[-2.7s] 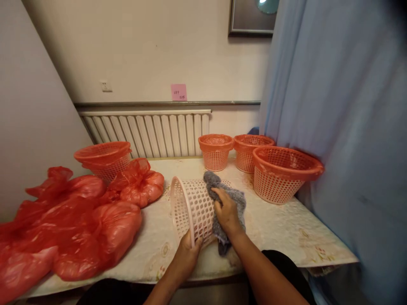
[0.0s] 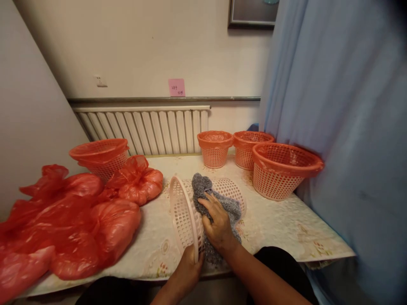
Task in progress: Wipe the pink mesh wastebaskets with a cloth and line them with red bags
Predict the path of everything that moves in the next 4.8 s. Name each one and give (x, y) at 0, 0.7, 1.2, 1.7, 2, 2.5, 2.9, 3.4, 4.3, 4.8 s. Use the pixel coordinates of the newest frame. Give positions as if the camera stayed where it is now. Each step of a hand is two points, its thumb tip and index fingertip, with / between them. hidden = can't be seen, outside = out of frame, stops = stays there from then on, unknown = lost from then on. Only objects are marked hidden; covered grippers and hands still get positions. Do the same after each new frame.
gray cleaning cloth: (216, 211) (236, 214) (217, 207) (211, 213) (222, 212) (234, 217) (205, 213) (210, 217) (217, 209) (208, 220)
left hand: (209, 248)/(213, 238) (209, 251)/(211, 232) (202, 225)/(204, 212) (206, 242)/(212, 227) (208, 252)/(213, 241) (200, 227)/(201, 217) (200, 227)/(203, 215) (208, 253)/(213, 236) (201, 229)/(206, 218) (208, 258)/(216, 248)
right hand: (210, 215)/(198, 200) (242, 189)/(240, 179) (210, 215)/(201, 199) (205, 217)/(195, 201) (218, 202)/(211, 188) (238, 192)/(236, 182) (197, 227)/(187, 210) (203, 220)/(192, 204) (210, 214)/(204, 200) (202, 222)/(192, 206)

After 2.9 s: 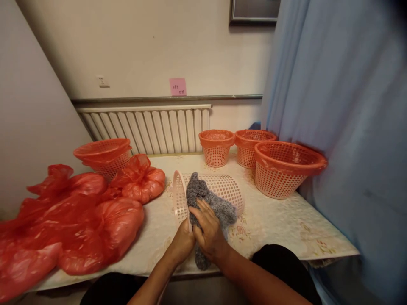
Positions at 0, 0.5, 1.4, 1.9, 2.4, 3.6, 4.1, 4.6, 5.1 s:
pink mesh wastebasket: (204, 202) (205, 209) (204, 202) (206, 208) (206, 206) (210, 209) (209, 207) stops
gray cleaning cloth: (207, 211) (213, 214) (219, 207) (211, 217) (213, 214) (213, 218) (214, 217) (239, 212) (209, 213)
left hand: (202, 225)/(205, 213) (210, 250)/(215, 234) (204, 227)/(208, 216) (210, 255)/(219, 245) (207, 229)/(210, 211) (208, 259)/(219, 252) (207, 229)/(210, 214) (205, 228)/(208, 216) unknown
right hand: (200, 224)/(189, 208) (205, 218)/(195, 201) (212, 212)/(206, 198) (204, 219)/(194, 204) (209, 210)/(200, 196) (205, 219)/(196, 201) (208, 214)/(199, 199) (243, 190)/(241, 178) (203, 223)/(195, 205)

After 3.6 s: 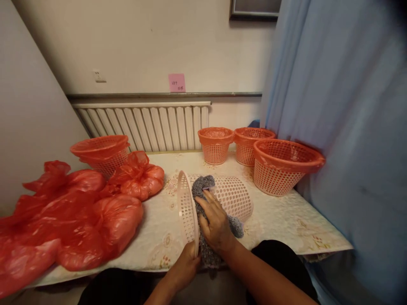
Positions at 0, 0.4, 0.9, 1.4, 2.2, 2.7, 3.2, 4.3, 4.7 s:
pink mesh wastebasket: (209, 206) (208, 203) (207, 202) (207, 202) (208, 202) (207, 200) (209, 199) stops
gray cleaning cloth: (212, 214) (213, 213) (238, 208) (209, 210) (213, 213) (235, 209) (211, 210) (237, 210) (209, 209)
left hand: (207, 255)/(218, 248) (206, 226)/(209, 211) (204, 224)/(207, 213) unknown
right hand: (204, 215)/(195, 198) (207, 211)/(198, 196) (242, 187)/(240, 175) (202, 220)/(194, 202) (209, 210)/(199, 196) (237, 190)/(234, 178) (203, 215)/(195, 198) (240, 190)/(236, 177) (203, 221)/(193, 203)

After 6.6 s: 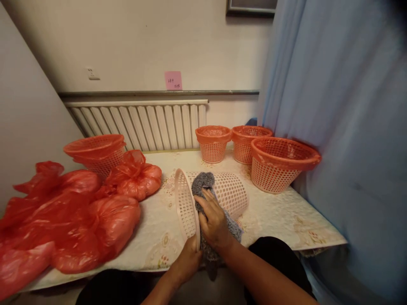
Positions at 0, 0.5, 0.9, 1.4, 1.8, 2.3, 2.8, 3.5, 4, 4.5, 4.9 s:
pink mesh wastebasket: (205, 203) (205, 200) (205, 199) (206, 195) (207, 204) (203, 201) (203, 197) (206, 202) (205, 200) (207, 195) (207, 204)
gray cleaning cloth: (212, 217) (213, 215) (234, 210) (207, 208) (213, 218) (215, 214) (223, 205) (214, 218) (236, 208) (207, 210) (214, 218)
left hand: (210, 243)/(216, 233) (208, 224)/(212, 209) (205, 224)/(210, 209) (205, 220)/(208, 208) (212, 243)/(220, 236) (208, 223)/(214, 209) (206, 221)/(211, 207) (210, 233)/(215, 217) (207, 225)/(211, 208) (202, 221)/(206, 204) (209, 248)/(219, 239)
right hand: (206, 213)/(195, 196) (212, 202)/(203, 188) (242, 185)/(241, 175) (202, 219)/(191, 201) (207, 213)/(196, 197) (219, 197)/(210, 184) (219, 201)/(213, 186) (209, 209)/(198, 195) (242, 185)/(239, 174) (202, 216)/(193, 201) (208, 211)/(197, 196)

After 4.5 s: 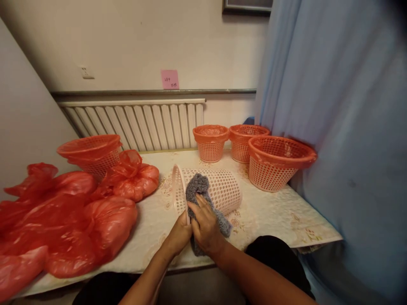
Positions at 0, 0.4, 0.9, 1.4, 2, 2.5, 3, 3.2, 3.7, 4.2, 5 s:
pink mesh wastebasket: (203, 195) (204, 204) (204, 200) (201, 199) (202, 200) (201, 202) (201, 198) (201, 195) (203, 201) (202, 198) (200, 196)
gray cleaning cloth: (204, 210) (211, 218) (216, 214) (226, 207) (209, 215) (231, 210) (227, 208) (218, 207) (209, 218) (214, 212) (223, 208)
left hand: (199, 221)/(203, 204) (206, 248)/(216, 239) (203, 221)/(206, 208) (203, 224)/(207, 216) (204, 230)/(209, 222) (204, 240)/(214, 231) (200, 218)/(203, 205) (202, 217)/(205, 204) (205, 231)/(211, 220) (204, 218)/(207, 207) (203, 218)/(207, 208)
right hand: (199, 217)/(189, 201) (204, 211)/(193, 196) (220, 193)/(212, 181) (222, 195)/(216, 182) (206, 205)/(197, 191) (240, 183)/(238, 173) (234, 187)/(231, 175) (214, 200)/(207, 187) (204, 207)/(196, 192) (215, 196)/(208, 183) (225, 194)/(224, 181)

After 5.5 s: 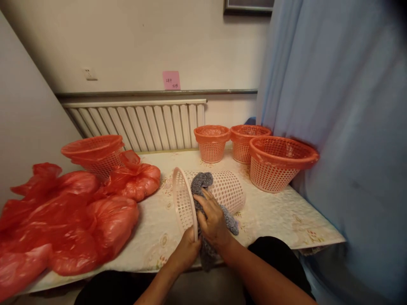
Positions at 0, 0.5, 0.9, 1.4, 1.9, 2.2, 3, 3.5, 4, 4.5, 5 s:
gray cleaning cloth: (209, 214) (211, 214) (232, 211) (208, 207) (211, 218) (212, 213) (209, 206) (212, 217) (220, 211) (228, 213) (208, 201)
left hand: (206, 234)/(213, 223) (205, 219)/(209, 208) (205, 222)/(209, 213) (204, 219)/(208, 209) (208, 241)/(217, 231) (206, 220)/(210, 207) (203, 218)/(206, 206) (209, 242)/(218, 233) (208, 221)/(212, 211) (206, 222)/(210, 213) (207, 226)/(212, 218)
right hand: (204, 211)/(194, 196) (209, 202)/(200, 188) (243, 185)/(243, 176) (205, 211)/(197, 195) (206, 209)/(196, 194) (212, 199)/(204, 186) (205, 211)/(197, 195) (205, 210)/(195, 194) (223, 191)/(217, 178) (243, 190)/(245, 181) (204, 214)/(194, 197)

